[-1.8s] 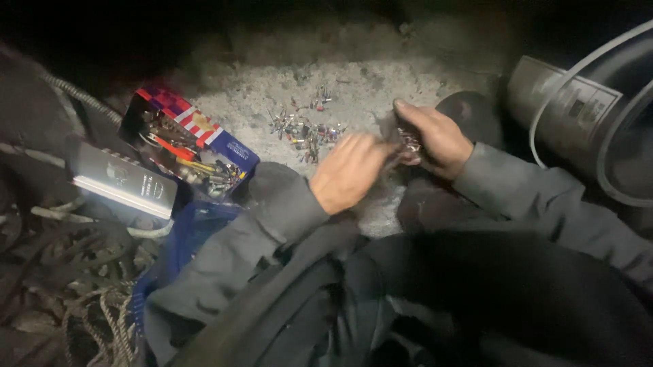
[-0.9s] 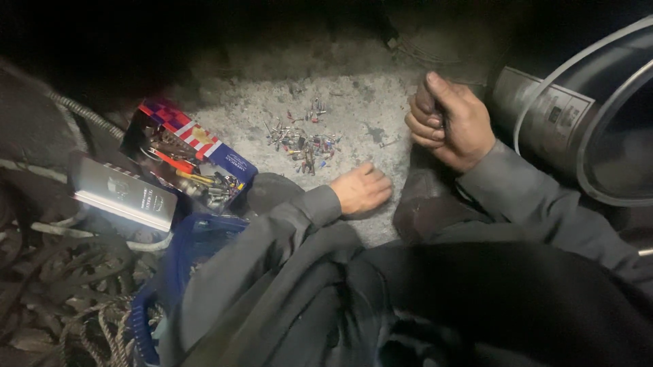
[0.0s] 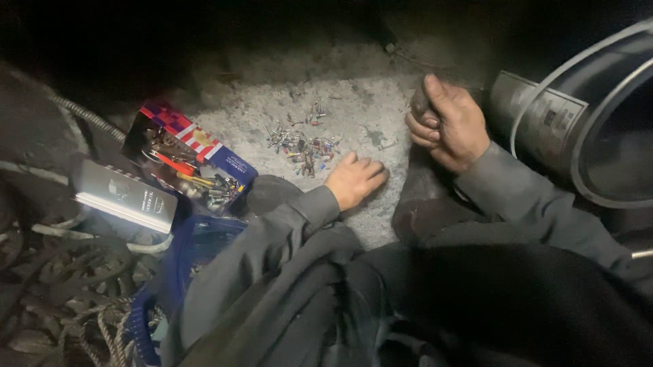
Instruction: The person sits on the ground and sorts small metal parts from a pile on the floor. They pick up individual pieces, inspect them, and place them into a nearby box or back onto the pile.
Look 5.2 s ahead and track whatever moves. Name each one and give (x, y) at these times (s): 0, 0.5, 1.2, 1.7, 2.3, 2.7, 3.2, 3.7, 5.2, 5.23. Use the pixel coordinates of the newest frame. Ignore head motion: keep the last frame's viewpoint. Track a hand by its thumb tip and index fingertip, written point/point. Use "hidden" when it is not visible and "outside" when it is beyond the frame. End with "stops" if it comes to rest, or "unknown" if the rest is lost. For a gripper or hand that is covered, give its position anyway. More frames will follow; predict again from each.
handful of small metal parts: hidden hidden (421, 132) (420, 137) (412, 142) (396, 149) (389, 154) hidden hidden hidden
small metal part: (380, 175) (370, 139) (227, 180) hidden hidden hidden hidden hidden hidden hidden
left hand: (382, 181)/(383, 176) (364, 130)/(369, 129) (243, 179)/(239, 173) (214, 168)/(205, 161) (281, 107)/(291, 86) (348, 135)/(343, 125) (376, 156)/(365, 140) (301, 100)/(298, 85) (189, 200)/(185, 190) (189, 196)/(182, 188)
right hand: (433, 72)/(429, 114) (415, 85)/(414, 120) (418, 84)/(423, 126) (419, 95)/(415, 121) (402, 106)/(405, 132) (392, 105)/(388, 128) (380, 114)/(376, 138) (389, 115)/(389, 137) stops

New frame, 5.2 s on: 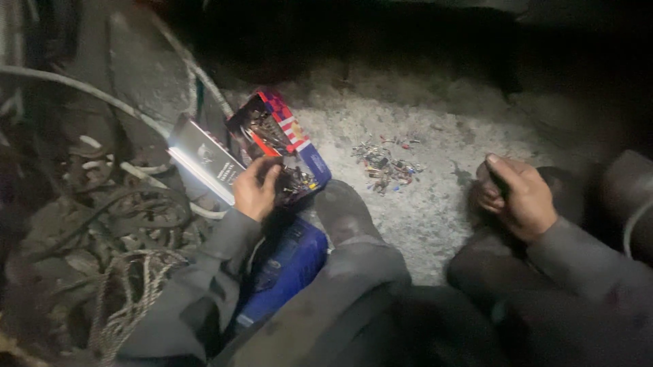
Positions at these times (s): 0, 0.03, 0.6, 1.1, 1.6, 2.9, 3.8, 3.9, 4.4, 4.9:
left hand: (277, 171)/(276, 161) (280, 168)/(275, 158) (421, 112)/(428, 102) (399, 135)/(404, 130) (317, 158)/(305, 150) (424, 134)/(417, 122) (444, 140)/(445, 130) (449, 140)/(451, 133) (446, 165)/(449, 157) (432, 136)/(423, 129)
right hand: (493, 159)/(489, 182) (495, 160)/(490, 181) (504, 157)/(503, 181) (505, 156)/(503, 181) (501, 153)/(501, 176) (500, 156)/(499, 176) (483, 160)/(481, 176) (487, 159)/(485, 175) (479, 163)/(477, 182) (479, 163)/(476, 179)

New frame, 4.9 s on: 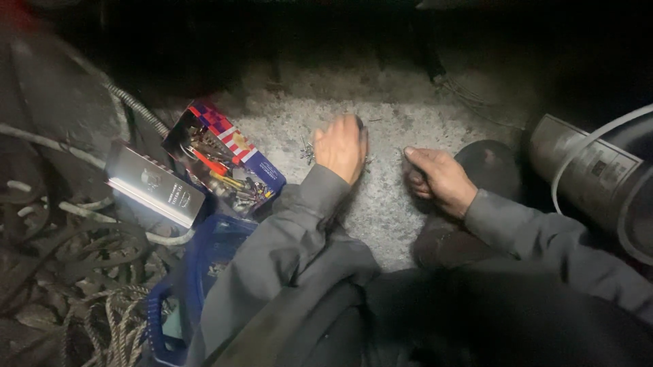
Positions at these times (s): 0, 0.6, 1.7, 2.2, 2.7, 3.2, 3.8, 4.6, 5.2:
small metal part: hidden hidden (409, 167) (372, 170) (250, 191) hidden hidden hidden hidden
left hand: (365, 130)/(354, 125) (403, 182)/(403, 171) (403, 172)/(405, 162) (369, 171)/(369, 165) (257, 193)/(251, 186) (240, 184)/(232, 178) (331, 149)/(325, 136) (371, 177)/(360, 163) (322, 144)/(322, 137)
right hand: (408, 149)/(409, 165) (408, 151)/(404, 173) (427, 142)/(398, 167) (427, 140)/(387, 169) (423, 137)/(381, 162) (419, 135)/(395, 157) (410, 150)/(401, 159) (399, 156)/(395, 170) (394, 165)/(397, 182)

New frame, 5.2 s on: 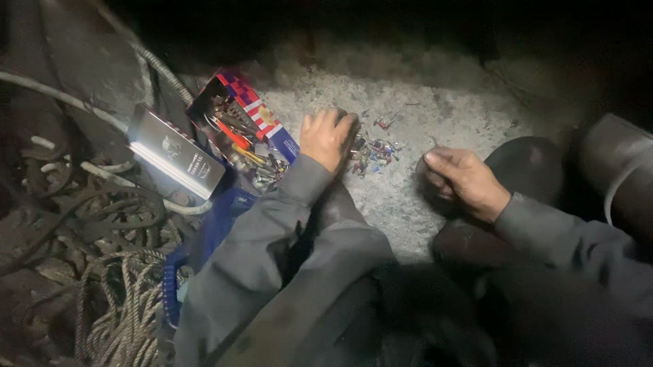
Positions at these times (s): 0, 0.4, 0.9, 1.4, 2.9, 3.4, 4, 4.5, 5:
left hand: (352, 123)/(353, 116) (356, 126)/(359, 118) (360, 117)/(358, 114) (360, 118)/(366, 108) (426, 182)/(426, 156) (363, 116)/(364, 110) (367, 93)/(371, 81) (399, 137)/(393, 128) (387, 119)/(377, 109)
right hand: (429, 155)/(429, 173) (431, 153)/(426, 166) (430, 152)/(428, 168) (431, 149)/(435, 168) (432, 149)/(432, 161) (443, 139)/(432, 153) (439, 138)/(432, 154) (431, 145)/(429, 159) (433, 143)/(432, 158)

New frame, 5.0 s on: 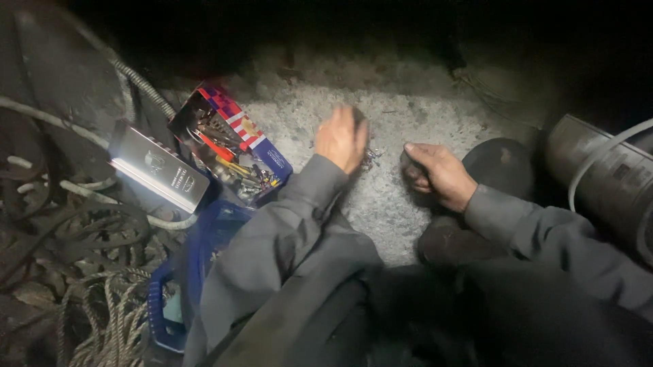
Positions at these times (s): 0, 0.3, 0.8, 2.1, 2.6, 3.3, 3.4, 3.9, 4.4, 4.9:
left hand: (365, 124)/(355, 116) (372, 141)/(361, 133) (268, 140)/(257, 131) (360, 134)/(363, 128) (324, 145)/(315, 130) (353, 141)/(347, 125) (355, 139)/(348, 124) (360, 136)/(349, 134) (412, 181)/(408, 163) (367, 135)/(369, 129)

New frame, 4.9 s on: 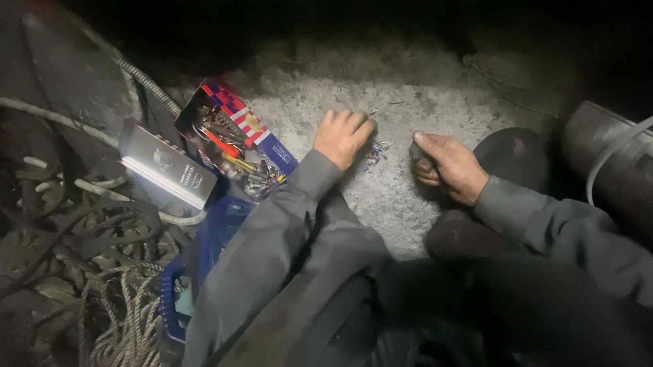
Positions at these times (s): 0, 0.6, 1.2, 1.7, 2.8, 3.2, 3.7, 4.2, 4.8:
small metal part: hidden hidden hidden hidden hidden (316, 134) (282, 162) hidden hidden
left hand: (371, 129)/(373, 123) (372, 128)/(368, 127) (369, 112)/(368, 111) (422, 162)/(422, 150) (365, 174)/(362, 159) (323, 137)/(311, 134) (285, 167)/(278, 164) (317, 150)/(316, 135) (321, 151)/(313, 141)
right hand: (418, 134)/(420, 153) (420, 134)/(421, 151) (418, 134)/(419, 154) (423, 132)/(420, 150) (429, 132)/(437, 161) (426, 136)/(430, 159) (423, 142)/(425, 162) stops

